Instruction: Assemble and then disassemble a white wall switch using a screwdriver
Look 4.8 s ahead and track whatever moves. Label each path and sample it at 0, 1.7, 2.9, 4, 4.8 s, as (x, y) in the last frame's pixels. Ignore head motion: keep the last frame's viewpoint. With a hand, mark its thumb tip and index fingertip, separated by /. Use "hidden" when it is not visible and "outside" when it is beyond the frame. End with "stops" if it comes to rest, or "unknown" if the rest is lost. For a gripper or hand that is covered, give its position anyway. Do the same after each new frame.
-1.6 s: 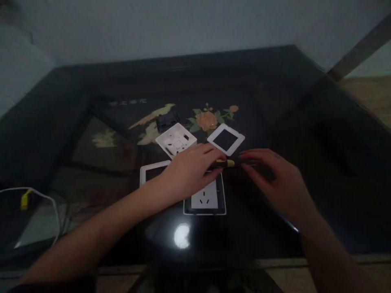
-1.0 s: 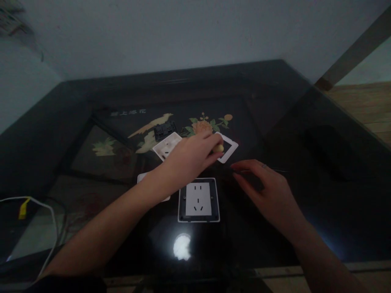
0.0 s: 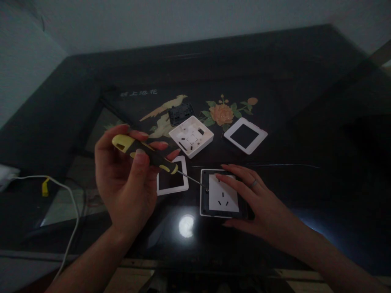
yellow and black screwdriver: (158, 160) (167, 182) (193, 175) (198, 176) (194, 171)
left hand: (152, 152)/(129, 132) (194, 191)/(163, 151) (200, 194)/(245, 150) (205, 194)/(232, 157) (203, 187)/(230, 152)

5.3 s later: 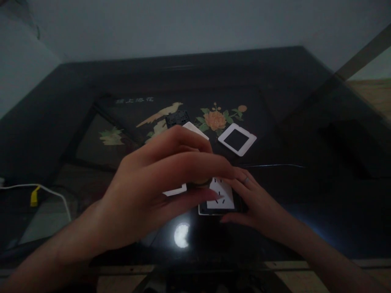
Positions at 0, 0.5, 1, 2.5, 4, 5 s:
yellow and black screwdriver: (200, 181) (211, 185) (209, 180) (198, 174) (206, 172) (206, 169)
left hand: (215, 191)/(230, 174) (221, 198)/(242, 171) (219, 188)/(232, 168) (200, 182)/(224, 164) (206, 182)/(231, 152) (207, 169)/(227, 151)

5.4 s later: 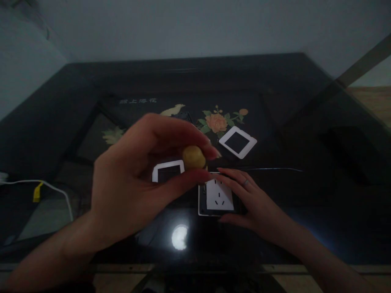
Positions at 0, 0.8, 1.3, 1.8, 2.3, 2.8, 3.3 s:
yellow and black screwdriver: (195, 160) (206, 170) (207, 179) (202, 179) (211, 178) (213, 182) (211, 179)
left hand: (210, 173)/(217, 144) (215, 179)/(223, 160) (225, 192)/(222, 165) (217, 187)/(221, 183) (217, 192)/(229, 172) (212, 181)/(238, 175) (212, 191)/(232, 173)

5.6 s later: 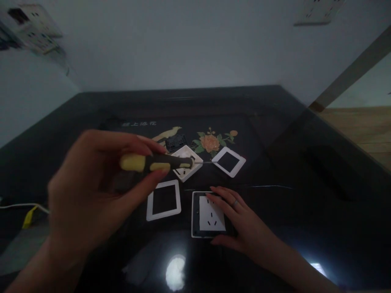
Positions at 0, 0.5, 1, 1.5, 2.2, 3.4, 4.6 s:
yellow and black screwdriver: (168, 163) (200, 167) (203, 169) (200, 174) stops
white square cover frame: (229, 161) (229, 161) (229, 161) (229, 161) (223, 166) (211, 194) (212, 215)
left hand: (160, 168)/(152, 149) (196, 178)/(200, 177) (194, 183)/(204, 182) (192, 193)/(206, 185) (191, 179)/(200, 169) (189, 193)/(202, 170) (195, 242)/(204, 193)
right hand: (213, 239)/(205, 197) (212, 241)/(204, 198) (212, 244)/(205, 198) (234, 191)/(226, 173) (227, 184)/(228, 158) (226, 227)/(222, 178) (230, 239)/(216, 199)

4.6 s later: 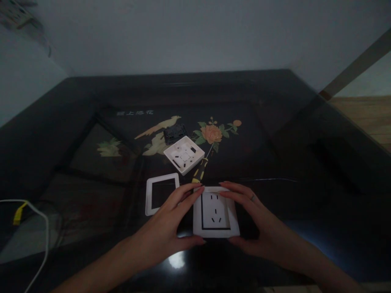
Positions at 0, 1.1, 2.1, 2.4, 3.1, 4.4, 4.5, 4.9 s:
wall socket in white base: (216, 212) (215, 211) (215, 212) (215, 212) (215, 212) (276, 147) (277, 147) (275, 143)
white square cover frame: (216, 212) (215, 210) (215, 211) (215, 211) (215, 211) (278, 145) (278, 145) (277, 141)
left hand: (197, 237)/(206, 188) (200, 228)/(208, 188) (202, 231)/(208, 188) (199, 224)/(207, 189) (200, 224)/(206, 191) (269, 162)/(270, 136) (270, 161)/(270, 135) (271, 154)/(266, 130)
right hand: (234, 235)/(220, 195) (227, 233)/(218, 185) (224, 237)/(220, 187) (223, 231)/(219, 188) (219, 242)/(214, 187) (283, 160)/(279, 133) (284, 159)/(280, 132) (286, 145)/(280, 132)

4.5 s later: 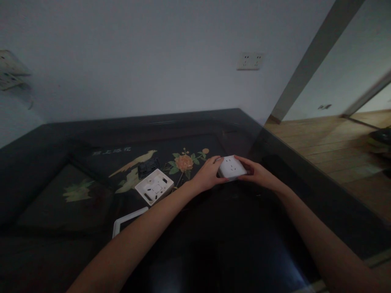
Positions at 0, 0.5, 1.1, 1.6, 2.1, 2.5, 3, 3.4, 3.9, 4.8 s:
wall socket in white base: (232, 168) (230, 165) (228, 162) (224, 163) stops
white square cover frame: (233, 166) (231, 163) (228, 160) (224, 161) stops
empty white mounting box: (154, 187) (154, 187) (154, 187) (155, 187) (159, 185) (155, 183) (179, 212) (184, 218) (183, 220) (194, 244)
left hand: (229, 181)/(226, 159) (228, 175)/(221, 155) (229, 175)/(222, 152) (145, 190)/(147, 177) (151, 207)/(138, 181) (147, 207)/(131, 178) (160, 240)/(145, 194) (165, 249)/(153, 198) (165, 249)/(154, 202) (172, 286)/(176, 212)
right hand: (238, 177)/(233, 156) (238, 166)/(234, 155) (235, 162)/(234, 154) (233, 163)/(236, 151) (167, 185)/(164, 174) (165, 188)/(158, 174) (188, 213)/(183, 186) (192, 216)/(188, 191) (192, 222)/(187, 192) (189, 217)/(180, 219)

